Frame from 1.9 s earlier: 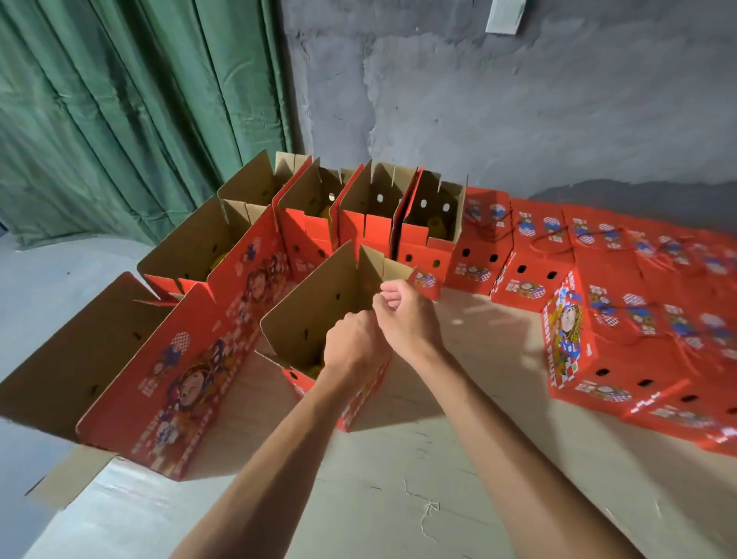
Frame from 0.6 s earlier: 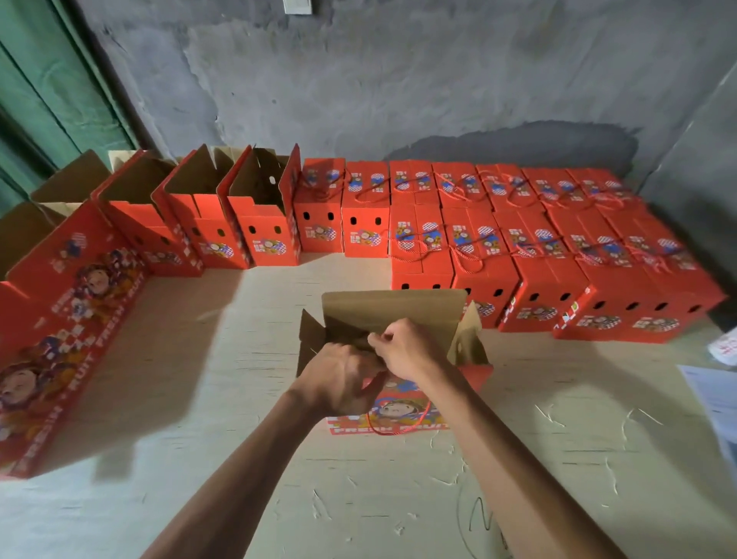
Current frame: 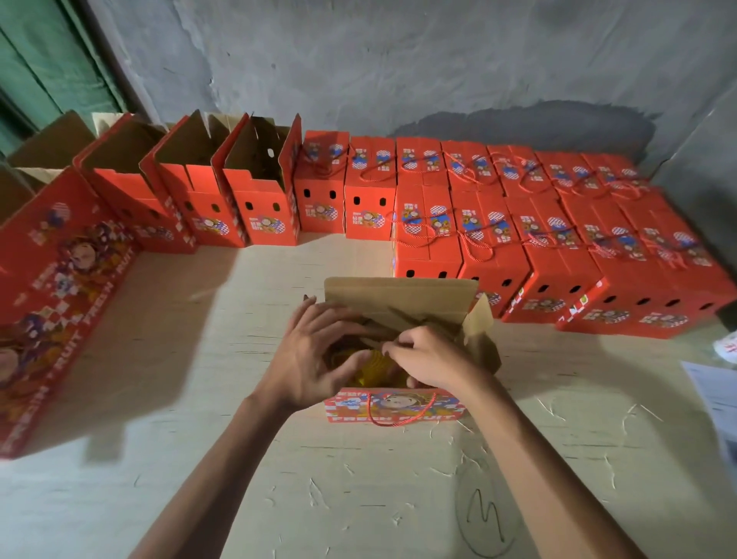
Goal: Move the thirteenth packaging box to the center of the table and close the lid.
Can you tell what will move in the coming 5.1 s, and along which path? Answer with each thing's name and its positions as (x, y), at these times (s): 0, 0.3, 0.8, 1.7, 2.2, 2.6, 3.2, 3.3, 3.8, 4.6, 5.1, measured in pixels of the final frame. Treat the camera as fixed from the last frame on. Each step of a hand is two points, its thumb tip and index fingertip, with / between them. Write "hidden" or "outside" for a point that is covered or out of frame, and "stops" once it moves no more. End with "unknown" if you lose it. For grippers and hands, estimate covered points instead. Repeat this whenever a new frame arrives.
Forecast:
left hand: (367, 351)/(366, 330) (354, 322)/(309, 284) (379, 353)/(358, 326) (350, 334)/(361, 320) (345, 334)/(318, 288) (365, 332)/(341, 318) (369, 338)/(340, 310) (369, 339)/(338, 309) (349, 344)/(349, 318) (343, 344)/(350, 327) (348, 346)/(349, 340)
right hand: (381, 342)/(391, 359) (385, 406)/(384, 391) (427, 386)/(435, 352) (456, 343)/(446, 316) (447, 335)/(453, 321) (443, 343)/(479, 317) (448, 344)/(471, 312) (447, 343)/(471, 312) (445, 345)/(464, 322) (449, 352)/(463, 330) (463, 352)/(468, 331)

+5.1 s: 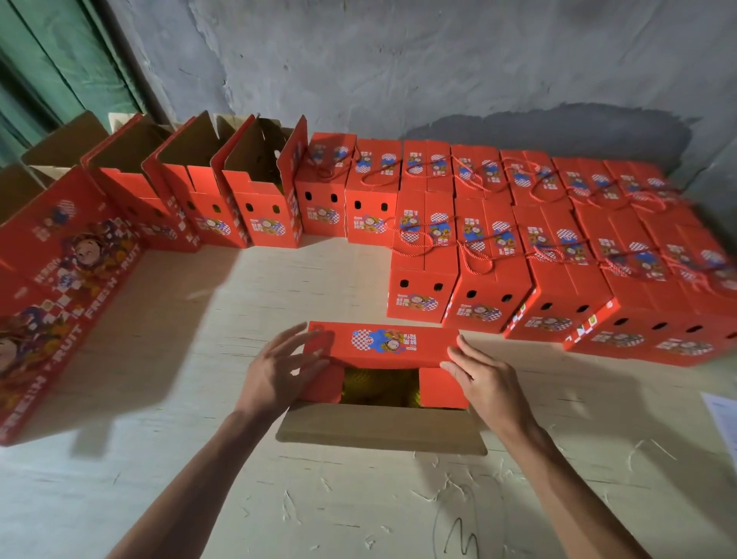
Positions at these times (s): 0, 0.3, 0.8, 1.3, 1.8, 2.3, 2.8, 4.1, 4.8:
left hand: (324, 359)/(328, 353) (330, 360)/(322, 354) (335, 357)/(331, 336) (334, 356)/(315, 313) (357, 377)/(341, 318) (360, 358)/(342, 318) (360, 360)/(345, 319) (320, 368)/(317, 384) (368, 361)/(364, 353)
right hand: (449, 372)/(455, 350) (453, 371)/(455, 356) (442, 358)/(453, 328) (444, 352)/(457, 326) (444, 352)/(458, 325) (411, 375)/(458, 334) (415, 369)/(462, 337) (463, 407)/(453, 406) (419, 361)/(418, 355)

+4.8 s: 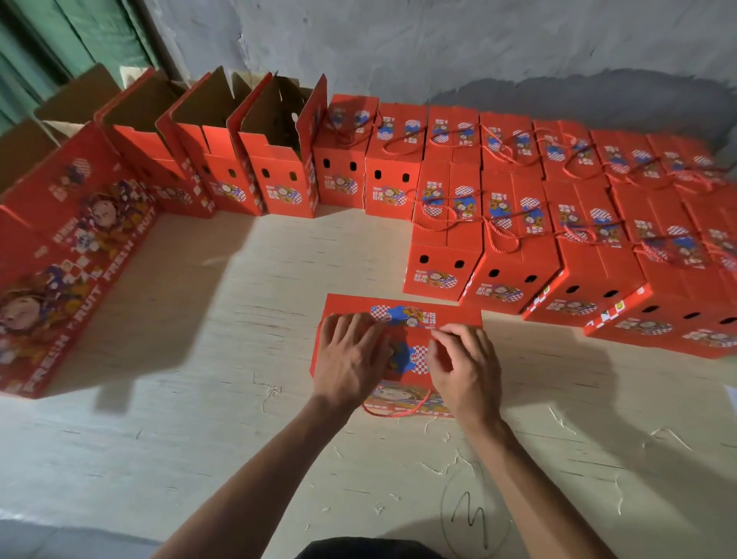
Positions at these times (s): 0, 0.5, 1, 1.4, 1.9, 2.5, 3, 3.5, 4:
left hand: (387, 336)/(382, 328) (385, 340)/(378, 339) (386, 332)/(379, 304) (369, 327)/(347, 300) (366, 327)/(333, 319) (354, 321)/(344, 319) (341, 321)/(342, 322) (340, 321)/(344, 321) (342, 322)/(320, 324)
right hand: (439, 339)/(438, 333) (440, 340)/(442, 340) (439, 337)/(443, 339) (457, 337)/(465, 342) (455, 336)/(472, 335) (459, 338)/(465, 337) (470, 338)/(465, 340) (472, 335)/(464, 344) (461, 343)/(461, 373)

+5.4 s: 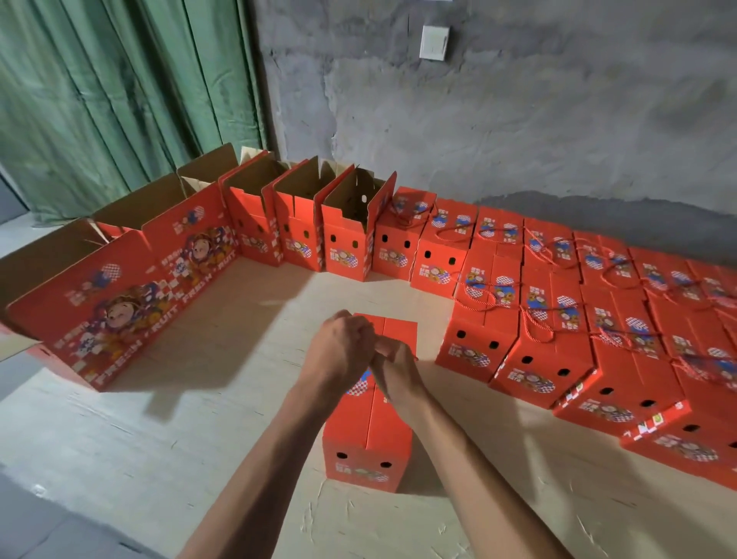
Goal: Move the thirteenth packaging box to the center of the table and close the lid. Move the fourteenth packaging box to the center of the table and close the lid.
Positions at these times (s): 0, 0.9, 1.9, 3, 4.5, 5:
red cardboard fruit box with rope handles: (372, 403) (379, 318) (431, 293) (426, 290) stops
red cardboard fruit box with rope handles: (357, 222) (357, 222) (357, 222) (351, 210) (343, 323) (404, 404)
left hand: (361, 331)/(365, 343) (394, 287)/(381, 248) (429, 272)/(423, 252) (338, 236)/(342, 225) (395, 367)/(390, 363) (528, 450)/(522, 443)
right hand: (362, 355)/(358, 363) (405, 221)/(396, 236) (428, 233)/(441, 252) (343, 222)/(351, 210) (404, 366)/(397, 357) (529, 430)/(516, 422)

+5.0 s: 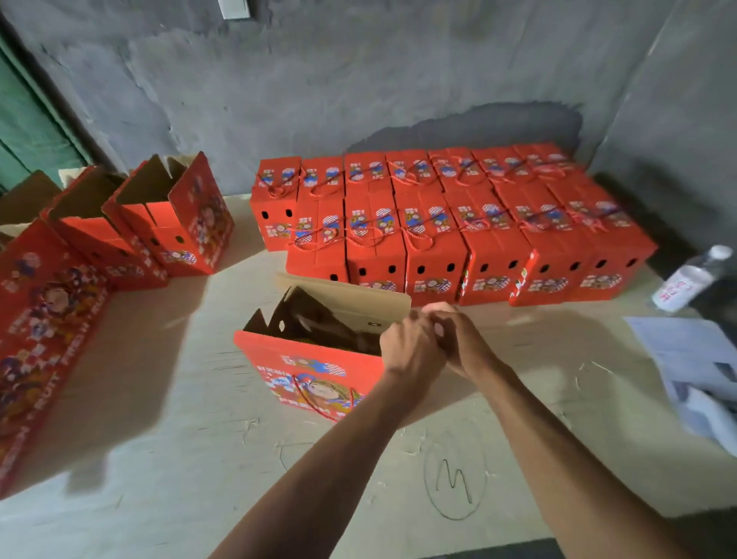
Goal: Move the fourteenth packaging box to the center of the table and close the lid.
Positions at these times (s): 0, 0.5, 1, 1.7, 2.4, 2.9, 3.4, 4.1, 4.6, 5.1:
red cardboard fruit box with rope handles: (334, 352) (365, 349) (365, 359) (365, 358) (381, 359) (379, 358) (377, 355) (378, 358) (375, 365) (376, 365)
left hand: (429, 332)/(425, 330) (438, 323)/(436, 338) (330, 324)/(319, 317) (315, 346)/(278, 316) (315, 349)/(325, 342) (322, 329)/(286, 301) (321, 330)/(301, 316) (339, 343)/(335, 335) (408, 376)/(397, 392) (410, 373)/(392, 396)
right hand: (427, 318)/(418, 318) (468, 314)/(475, 304) (409, 350)/(398, 341) (419, 347)/(408, 345) (435, 332)/(423, 325) (428, 307)/(444, 294) (427, 317)/(434, 305) (437, 315)/(442, 319) (439, 424)/(435, 421) (428, 436)/(423, 436)

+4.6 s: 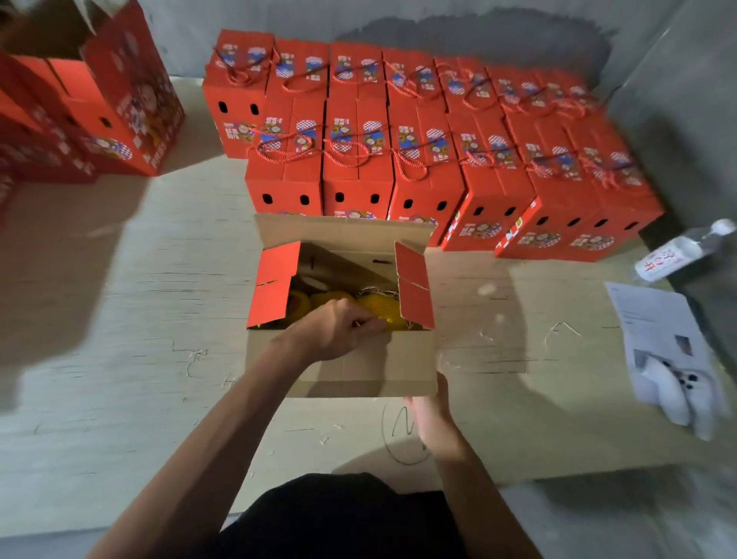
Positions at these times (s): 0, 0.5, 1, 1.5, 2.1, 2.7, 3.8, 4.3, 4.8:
left hand: (379, 325)/(364, 341) (382, 323)/(359, 346) (372, 313)/(360, 332) (334, 266)/(340, 257) (297, 279)/(295, 271) (300, 274)/(278, 249) (287, 286)/(290, 275) (284, 271)/(287, 262) (320, 308)/(294, 241)
right hand: (405, 375)/(402, 372) (392, 388)/(387, 389) (393, 393)/(391, 398) (441, 275)/(438, 269) (417, 266)/(442, 222) (398, 281)/(412, 248) (406, 282)/(406, 265) (411, 276)/(406, 276) (412, 272)/(417, 260)

